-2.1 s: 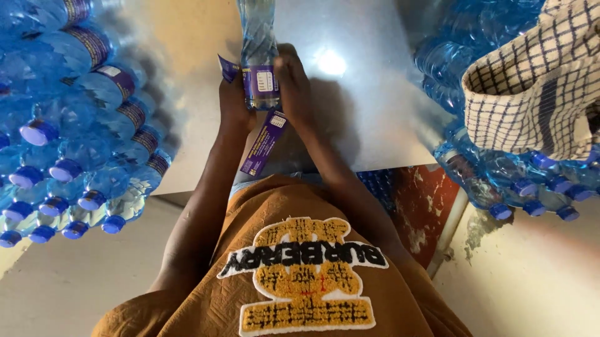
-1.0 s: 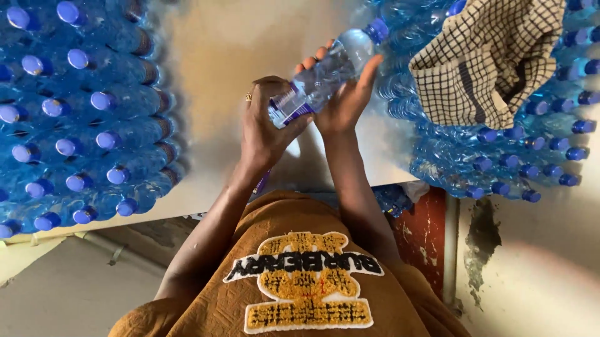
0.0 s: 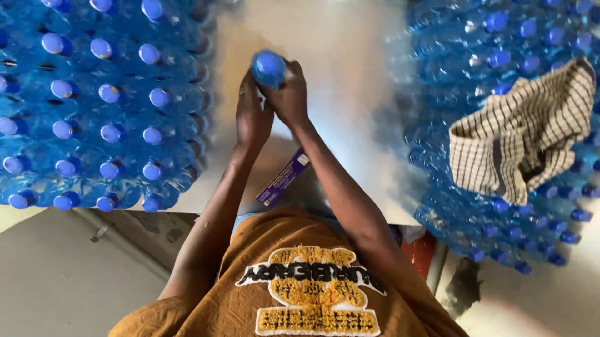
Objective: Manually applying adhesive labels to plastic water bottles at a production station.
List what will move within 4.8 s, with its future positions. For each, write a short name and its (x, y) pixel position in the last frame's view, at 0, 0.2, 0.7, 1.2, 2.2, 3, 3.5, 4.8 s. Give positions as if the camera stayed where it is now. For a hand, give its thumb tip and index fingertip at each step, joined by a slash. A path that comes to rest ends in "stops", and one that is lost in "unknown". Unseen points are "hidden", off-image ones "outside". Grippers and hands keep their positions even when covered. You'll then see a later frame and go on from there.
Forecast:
blue plastic water bottle: (269, 71) (227, 9) hidden hidden hidden hidden hidden hidden
purple adhesive label: (283, 178) (283, 178) (283, 178) (294, 169) (306, 206) (134, 262) (192, 259) (459, 199)
left hand: (270, 96)/(252, 67) (258, 96)/(235, 72) (264, 113)/(257, 100) (298, 164)/(295, 155) (328, 196)/(326, 190) (118, 270)/(94, 280) (159, 270)/(158, 264) (422, 222)/(419, 215)
right hand: (258, 76)/(268, 69) (221, 25)/(228, 20) (256, 49)/(258, 31) (306, 149)/(308, 144) (331, 183)/(325, 175) (194, 251)/(181, 242) (211, 241)/(213, 234) (432, 215)/(425, 200)

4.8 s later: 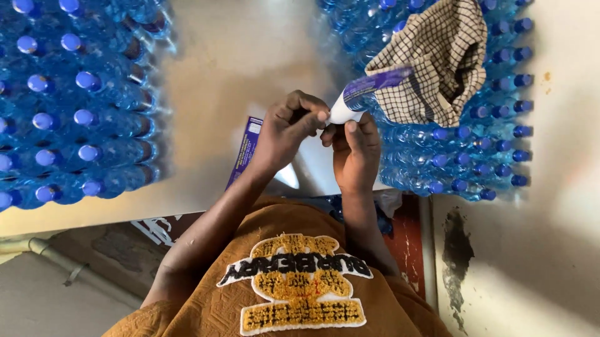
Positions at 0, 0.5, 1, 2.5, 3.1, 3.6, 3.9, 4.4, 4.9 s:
blue plastic water bottle: hidden hidden hidden (276, 57) (276, 57) (269, 73) (258, 76) (262, 68) (281, 43)
purple adhesive label: (361, 92) (442, 89) (398, 102) (266, 91) (267, 89) (262, 99) (255, 100) (252, 88) (252, 73)
left hand: (329, 113)/(328, 112) (204, 182)/(198, 186) (359, 107)/(359, 84) (258, 79)/(259, 85) (259, 76)/(260, 84) (248, 90)/(251, 93) (242, 99)/(246, 101) (242, 80)/(239, 83) (269, 78)/(257, 77)
right hand: (351, 122)/(345, 114) (473, 124)/(473, 119) (397, 119)/(400, 116) (293, 90)/(290, 99) (294, 88)/(292, 97) (280, 92)/(277, 95) (271, 84)/(265, 88) (257, 54)/(258, 60) (303, 35)/(274, 34)

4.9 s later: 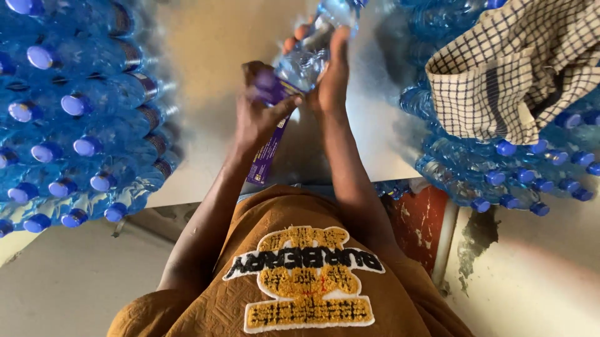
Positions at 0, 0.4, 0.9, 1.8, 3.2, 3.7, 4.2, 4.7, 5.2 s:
blue plastic water bottle: (314, 49) (337, 98) (276, 85) (130, 36) stops
purple adhesive label: (275, 87) (298, 140) (259, 130) hidden hidden hidden hidden hidden hidden
purple adhesive label: (267, 153) (267, 153) (267, 153) (267, 153) (273, 174) (160, 238) (135, 272) (111, 283) (58, 315)
left hand: (296, 97)/(281, 85) (303, 131)/(285, 116) (234, 116)/(237, 98) (230, 155)/(229, 148) (276, 180)/(274, 173) (131, 235)/(128, 233) (98, 286)/(102, 280) (89, 304)/(89, 299) outside
right hand: (346, 35)/(305, 28) (400, 51)/(329, 54) (265, 87)/(270, 67) (182, 43)/outside (289, 155)/(283, 149) (200, 206)/(195, 195) (155, 242)/(147, 239) (133, 278)/(118, 261) (187, 247)/(177, 238)

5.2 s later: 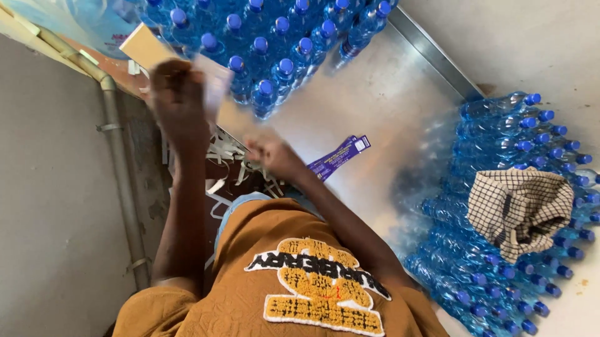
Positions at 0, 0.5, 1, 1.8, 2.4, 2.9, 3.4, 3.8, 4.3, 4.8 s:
blue plastic water bottle: hidden hidden hidden hidden (411, 132) (411, 132) (411, 132) (411, 132) (403, 131) (384, 125)
purple adhesive label: (212, 86) (288, 136) (504, 161) (468, 187) (434, 128) (394, 148) (392, 145) (388, 144) (389, 143) (374, 135)
left hand: (196, 73)/(188, 71) (285, 109)/(274, 101) (235, 156)/(223, 140) (472, 158)/(484, 134) (393, 158)/(392, 138) (385, 142)/(379, 144) (380, 143)/(370, 143) (377, 143)/(358, 140) (374, 135)/(375, 138) (352, 142)/(354, 143)
right hand: (257, 158)/(251, 148) (287, 119)/(289, 122) (519, 198)/(517, 199) (456, 212)/(462, 217) (432, 154)/(437, 154) (393, 168)/(396, 169) (405, 161)/(395, 167) (404, 160)/(397, 165) (393, 156)/(386, 160) (390, 139)/(378, 136)

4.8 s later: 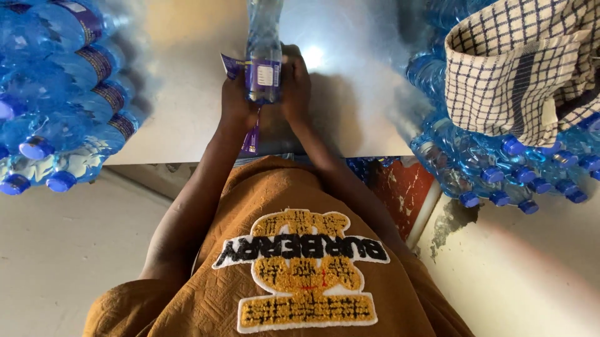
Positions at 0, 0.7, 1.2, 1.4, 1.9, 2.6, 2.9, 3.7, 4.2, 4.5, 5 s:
blue plastic water bottle: (264, 45) (254, 60) (286, 138) (265, 173) (239, 218) outside outside (76, 36) (76, 36) (76, 36) hidden
purple adhesive label: (262, 75) (247, 89) (253, 129) (246, 146) (245, 177) hidden hidden hidden hidden hidden hidden
purple adhesive label: (251, 136) (251, 136) (251, 136) (251, 136) (251, 136) (251, 136) (251, 136) (246, 133) (251, 177) (224, 182) (118, 253)
left hand: (257, 77)/(259, 79) (233, 78)/(227, 74) (264, 137)/(248, 100) (246, 158)/(236, 128) (210, 165)/(227, 136) outside outside (246, 88)/(238, 72) (260, 106)/(259, 96) (224, 134)/(221, 125) (127, 202)/(122, 200)
right hand: (289, 59)/(276, 54) (258, 25)/(245, 24) (366, 69)/(286, 47) (369, 74)/(284, 66) (366, 94)/(260, 98) (228, 67)/(236, 31) (240, 72)/(244, 44) (275, 88)/(278, 87) (280, 119)/(274, 115) (251, 139)/(252, 133) (134, 224)/(126, 203)

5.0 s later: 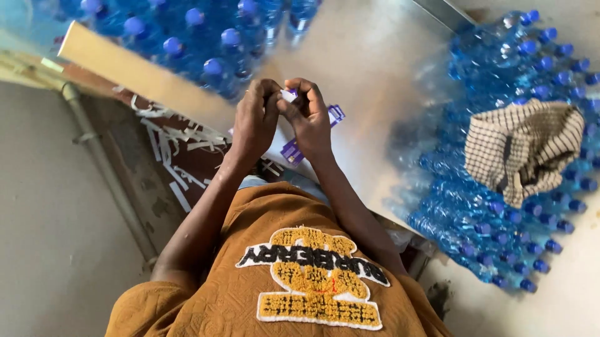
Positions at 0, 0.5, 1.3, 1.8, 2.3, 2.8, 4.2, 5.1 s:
purple adhesive label: (287, 98) (176, 129) (118, 166) (52, 168) (125, 159) (46, 158) (367, 109) (426, 159)
left hand: (274, 94)/(274, 90) (183, 115)/(182, 109) (140, 145)/(139, 143) (22, 162)/(24, 152) (136, 149)/(132, 145) (38, 141)/(33, 135) (182, 169)/(167, 172) unknown
right hand: (280, 104)/(289, 86) (204, 122)/(203, 115) (155, 155)/(157, 145) (178, 153)/(179, 148) (162, 146)/(154, 139) (189, 172)/(182, 160) (396, 122)/(401, 113) (434, 177)/(431, 176)

